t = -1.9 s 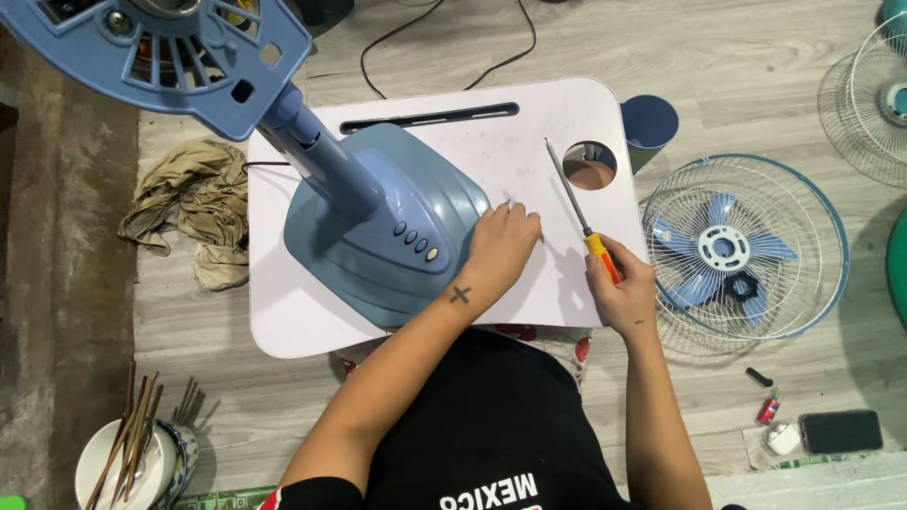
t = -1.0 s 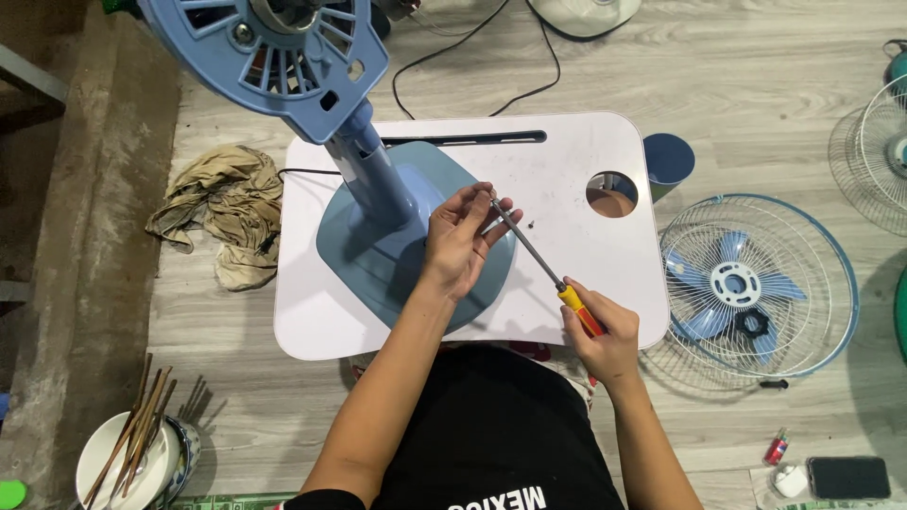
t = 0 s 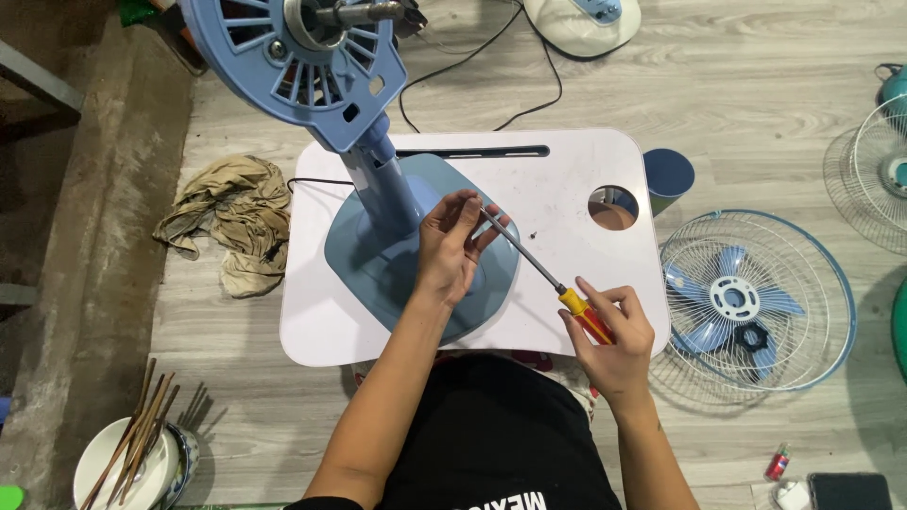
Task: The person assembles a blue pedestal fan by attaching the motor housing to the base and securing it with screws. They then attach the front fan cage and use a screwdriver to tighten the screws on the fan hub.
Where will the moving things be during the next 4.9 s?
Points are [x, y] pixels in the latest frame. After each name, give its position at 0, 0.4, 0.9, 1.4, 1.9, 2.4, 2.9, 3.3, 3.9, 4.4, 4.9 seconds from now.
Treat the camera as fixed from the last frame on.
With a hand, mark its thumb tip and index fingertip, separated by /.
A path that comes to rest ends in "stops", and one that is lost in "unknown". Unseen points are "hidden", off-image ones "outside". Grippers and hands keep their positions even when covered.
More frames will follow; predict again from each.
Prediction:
red and yellow screwdriver: [560, 289] [597, 257] [637, 135] [587, 90] [589, 27] [583, 2] outside outside outside outside outside
small metal screw: [480, 208] [477, 161] [411, 1] outside outside outside [338, 1] outside [332, 3] [324, 1] [323, 0]
left hand: [472, 201]/[474, 195] [465, 159]/[466, 147] [429, 193]/[431, 181] [383, 145]/[329, 121] [362, 139]/[310, 106] [367, 139]/[311, 103] [374, 147]/[329, 115] [374, 144]/[334, 119] [372, 146]/[314, 102] [370, 146]/[324, 107] [369, 146]/[326, 107]
right hand: [563, 307]/[579, 282] [603, 285]/[666, 291] [686, 191]/[823, 171] [613, 131]/[804, 110] [631, 88]/[892, 26] [708, 32]/outside outside outside outside [786, 4]/outside outside

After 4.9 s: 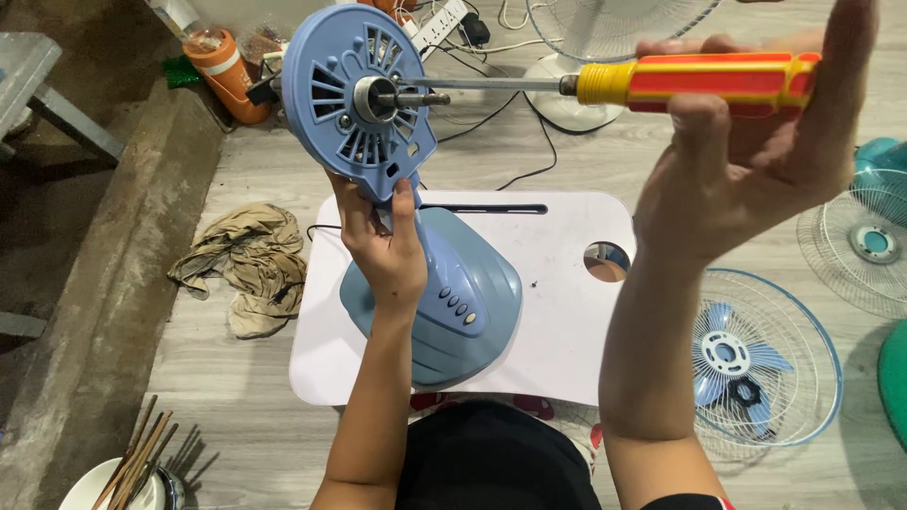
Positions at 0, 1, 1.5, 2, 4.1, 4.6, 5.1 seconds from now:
red and yellow screwdriver: [587, 84] [588, 82] [580, 72] [543, 97] hidden [545, 88] [566, 90]
blue pedestal fan body: [411, 224] [415, 223] [417, 221] [412, 219] [434, 219] [435, 214] [425, 221]
left hand: [405, 187]/[374, 155] [408, 187]/[389, 168] [407, 187]/[385, 166] [397, 170]/[351, 137] [409, 180]/[392, 154] [414, 178]/[399, 153] [410, 184]/[377, 159]
right hand: [691, 80]/[851, 34] [675, 98]/[861, 21] [659, 87]/outside [624, 108]/[572, 72] unknown

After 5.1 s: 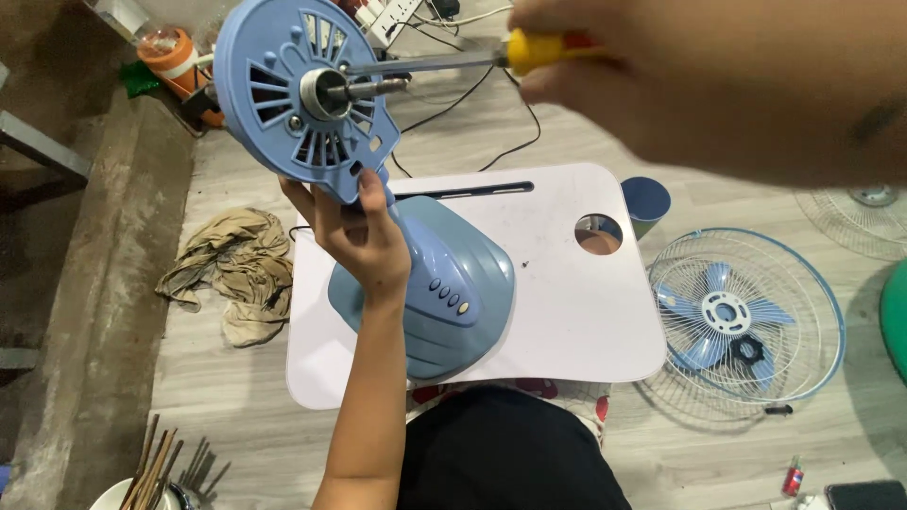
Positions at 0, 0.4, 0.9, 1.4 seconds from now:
red and yellow screwdriver: [513, 54] [613, 201] [575, 257] [569, 262]
left hand: [371, 171]/[331, 148] [418, 163]/[289, 158] [390, 182]/[366, 159] [338, 224]/[247, 142]
right hand: [542, 99]/[541, 76] [613, 219]/[613, 200] [575, 275]/[581, 254] [570, 274]/[576, 255]

